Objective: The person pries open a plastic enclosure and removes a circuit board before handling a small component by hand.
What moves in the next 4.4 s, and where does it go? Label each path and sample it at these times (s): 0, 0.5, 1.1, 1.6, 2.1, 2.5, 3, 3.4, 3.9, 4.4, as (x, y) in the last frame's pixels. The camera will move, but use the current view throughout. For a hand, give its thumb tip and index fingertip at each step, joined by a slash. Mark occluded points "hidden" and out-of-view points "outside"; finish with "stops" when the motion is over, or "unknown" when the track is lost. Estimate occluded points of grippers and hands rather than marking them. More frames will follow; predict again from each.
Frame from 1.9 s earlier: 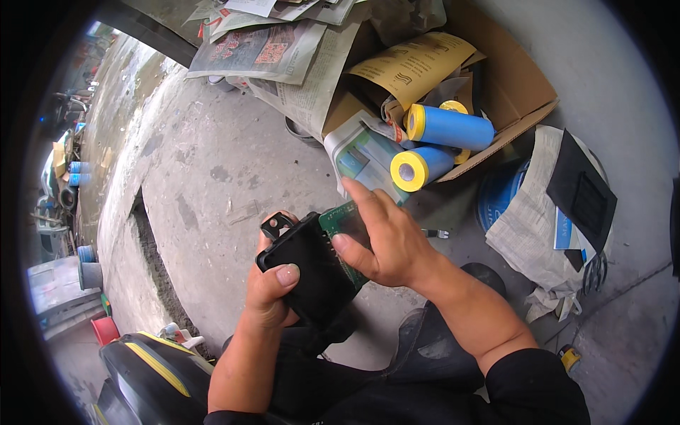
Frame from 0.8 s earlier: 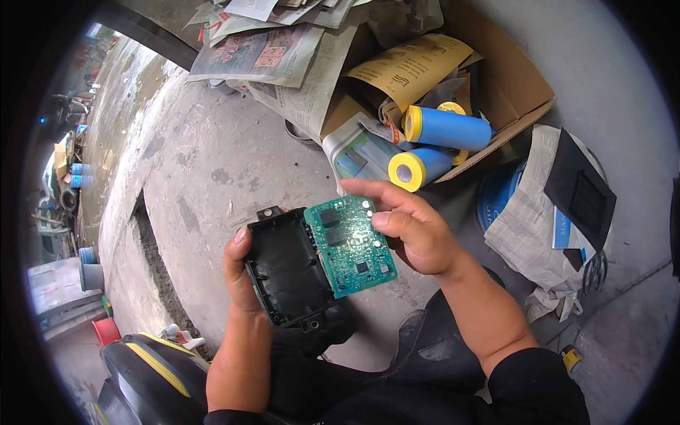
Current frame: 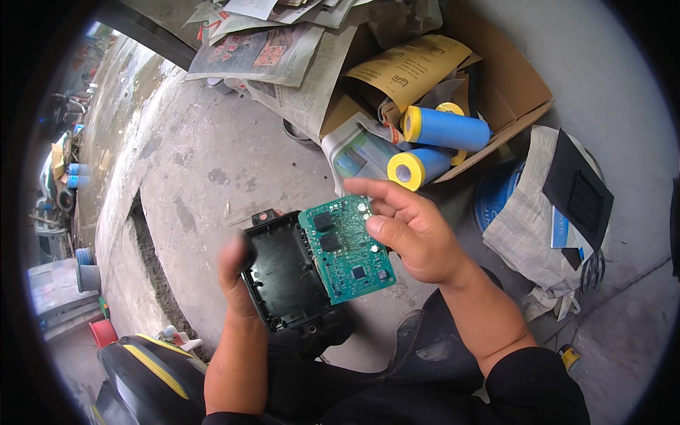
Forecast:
black plastic enclosure: (285, 272) (291, 262) (298, 257) (300, 255) (302, 256) (299, 258) (301, 258) (303, 257) (309, 263) (306, 263)
green circuit board: (346, 248) (347, 231) (355, 228) (355, 226) (352, 225) (349, 224) (351, 225) (353, 229) (366, 250) (370, 252)
left hand: (227, 237)/(278, 214) (248, 248)/(279, 199) (249, 216)/(291, 199) (257, 217)/(289, 199) (264, 225)/(287, 203) (276, 246)/(277, 204) (275, 245)/(279, 204) (267, 216)/(297, 207) (266, 214)/(312, 218) (267, 210)/(320, 223)
right hand: (371, 225)/(347, 190) (373, 217)/(356, 176) (374, 212)/(359, 171) (369, 225)/(361, 171) (351, 227)/(359, 172) (348, 236)/(359, 174) (349, 243)/(365, 174) (365, 217)/(374, 176) (365, 227)/(371, 221) (368, 219)/(372, 225)

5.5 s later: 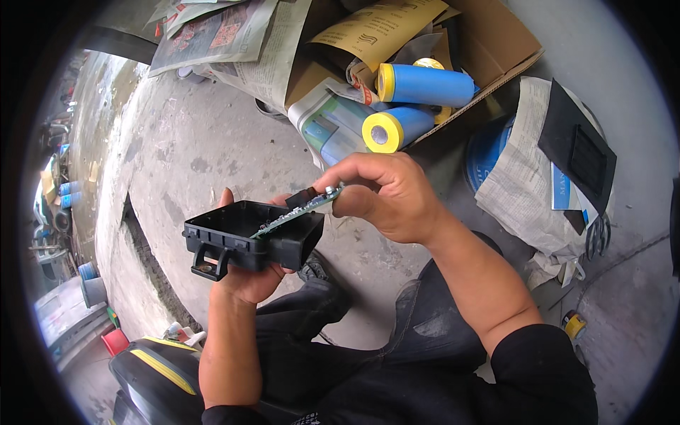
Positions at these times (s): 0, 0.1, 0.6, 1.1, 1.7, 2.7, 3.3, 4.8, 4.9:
black plastic enclosure: (244, 234) (242, 237) (269, 245) (293, 254) (307, 243) (333, 273) (332, 283) stops
green circuit board: (300, 211) (303, 219) (306, 184) (325, 183) (332, 178) (321, 204) (303, 205) (311, 210) (312, 213)
left hand: (223, 193)/(284, 196) (216, 194)/(281, 188) (212, 245)/(215, 177) (269, 274)/(235, 185) (280, 248)/(265, 178) (305, 233)/(305, 219) (303, 238)/(304, 219) (289, 228)/(297, 213) (287, 230)/(297, 215)
right hand: (326, 207)/(323, 189) (334, 219)/(320, 188) (334, 209)/(332, 166) (324, 216)/(339, 187) (334, 211)/(347, 184) (336, 233)/(331, 209) (326, 239)/(323, 219) (320, 239)/(315, 195) (320, 239)/(315, 195)

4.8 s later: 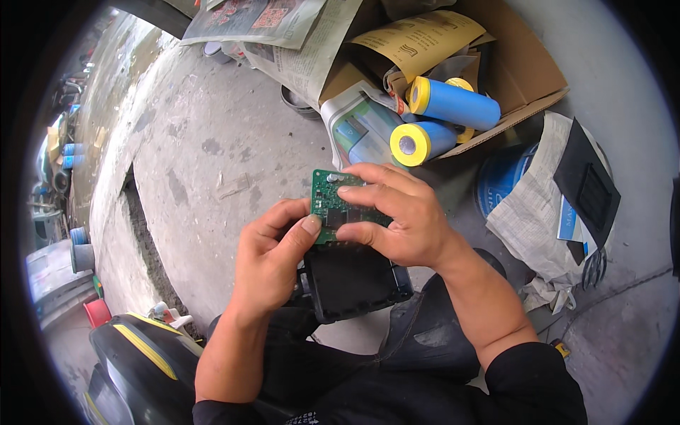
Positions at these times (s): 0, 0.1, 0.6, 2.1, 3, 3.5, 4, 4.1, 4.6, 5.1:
black plastic enclosure: (351, 280) (351, 281) (313, 242) (250, 224) (291, 231) (298, 232) (307, 228) stops
green circuit board: (340, 208) (340, 211) (334, 211) (314, 219) (318, 228) (322, 228) (328, 228) stops
flat metal pry tool: hidden hidden (423, 210) (423, 210) (401, 211) (382, 211) (342, 227) (340, 227) (334, 237) (335, 242)
left hand: (315, 223)/(324, 209) (312, 224)/(323, 211) (287, 236)/(274, 204) (203, 216)/(255, 189) (282, 239)/(292, 218) (295, 236)/(298, 224) (305, 232)/(300, 223) stops
right hand: (345, 238)/(347, 194) (345, 238)/(347, 194) (329, 214)/(351, 203) (338, 229)/(340, 211) (429, 218)/(428, 210) (411, 231)/(405, 219) (375, 242)/(366, 230) (371, 242)/(363, 229) (347, 261)/(352, 245) (344, 260)/(351, 266)

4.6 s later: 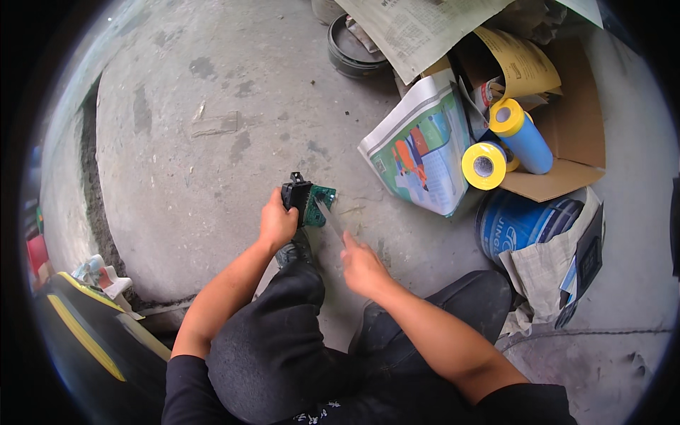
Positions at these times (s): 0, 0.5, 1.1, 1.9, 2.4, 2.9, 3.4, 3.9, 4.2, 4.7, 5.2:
black plastic enclosure: (295, 200) (299, 200) (297, 204) (292, 200) (289, 200) (285, 200) (277, 208) (272, 219) (281, 212) (280, 212) (278, 199)
green circuit board: (319, 206) (321, 207) (320, 211) (319, 208) (316, 206) (315, 206) (310, 209) (305, 216) (313, 213) (314, 210) (311, 194)
flat metal pry tool: (333, 222) (327, 226) (320, 231) (317, 223) (329, 221) (347, 210) (366, 197) hidden hidden hidden (367, 190)
small gold component: hidden hidden hidden hidden hidden hidden hidden (311, 166) (311, 166) (317, 188) (328, 229)
left hand: (290, 208)/(284, 195) (292, 204)/(286, 196) (291, 205)/(287, 198) (288, 203)/(283, 197) (287, 204)/(282, 196) (286, 202)/(284, 196) (281, 209)/(280, 203) (279, 220)/(277, 213) (286, 214)/(284, 209) (281, 210)/(263, 201) (318, 229)/(326, 217)
right hand: (344, 254)/(348, 234) (335, 250)/(337, 255) (317, 252)/(323, 263) (313, 244)/(318, 255) (335, 242)/(346, 251) (351, 229)/(360, 239) (370, 221)/(383, 215) (315, 170)/(320, 162) (331, 174)/(334, 167) (323, 169)/(323, 160) (338, 234)/(336, 216)

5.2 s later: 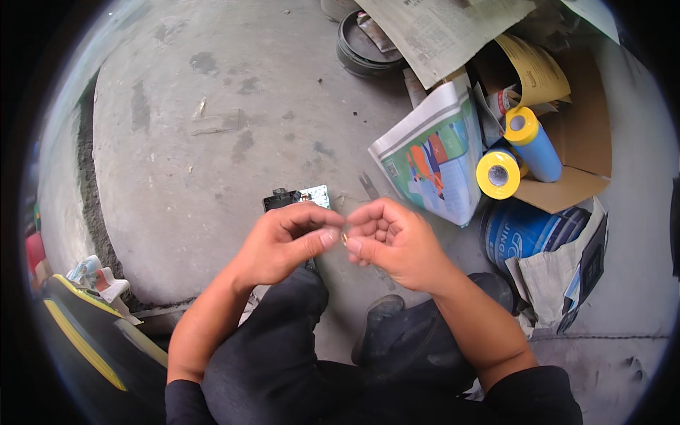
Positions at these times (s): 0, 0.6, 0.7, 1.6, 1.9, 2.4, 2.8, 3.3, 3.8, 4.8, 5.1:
small gold component: (344, 238) (388, 265) (387, 265) (386, 263) (387, 261) (392, 256) (392, 245) (390, 241) stops
left hand: (331, 237)/(338, 224) (368, 268)/(372, 258) (368, 268)/(371, 257) (368, 265)/(367, 261) (372, 268)/(365, 260) (378, 263)/(372, 253) (374, 250)/(372, 248) (373, 243)/(369, 243) (376, 245)/(370, 237) (370, 240)/(368, 237) (368, 241)/(367, 239)
right hand: (352, 242)/(349, 224) (389, 270)/(401, 253) (389, 270)/(401, 253) (390, 263)/(396, 243) (389, 262)/(394, 242) (393, 257)/(397, 234) (394, 253)/(387, 227) (391, 247)/(386, 238) (393, 244)/(384, 241) (393, 245)/(376, 249) (394, 240)/(375, 246)

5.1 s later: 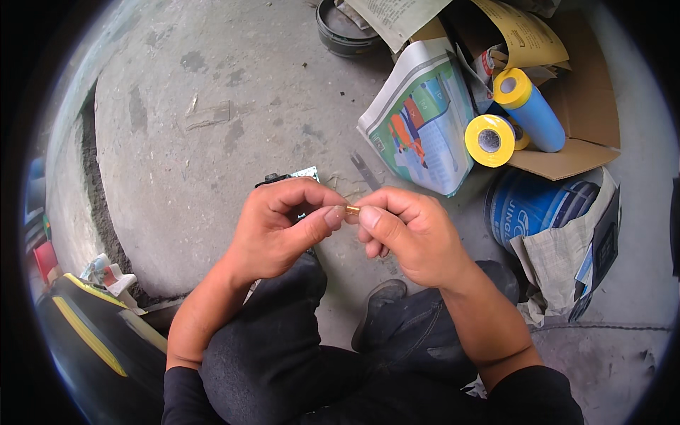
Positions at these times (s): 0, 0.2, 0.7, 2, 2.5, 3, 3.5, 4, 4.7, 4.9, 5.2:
small gold component: (353, 209) (352, 210) (350, 214) (349, 218) (354, 211) (336, 194) (339, 204) (341, 208) (354, 205) (356, 210) (354, 212)
left hand: (338, 214)/(339, 212) (336, 217)/(337, 215) (335, 220)/(334, 220) (340, 229)/(338, 217) (342, 212)/(349, 201) (323, 197)/(337, 184) (324, 201)/(337, 191) (327, 203)/(342, 196) (344, 216)/(349, 200) (347, 218)/(350, 206) (342, 220)/(346, 207)
right hand: (364, 211)/(349, 220) (364, 213)/(350, 223) (361, 215)/(353, 228) (360, 225)/(361, 211) (364, 223)/(369, 218) (374, 220)/(371, 215) (371, 224)/(375, 215) (382, 223)/(387, 219) (379, 213)/(374, 207) (371, 211)/(364, 212) (364, 213)/(361, 215)

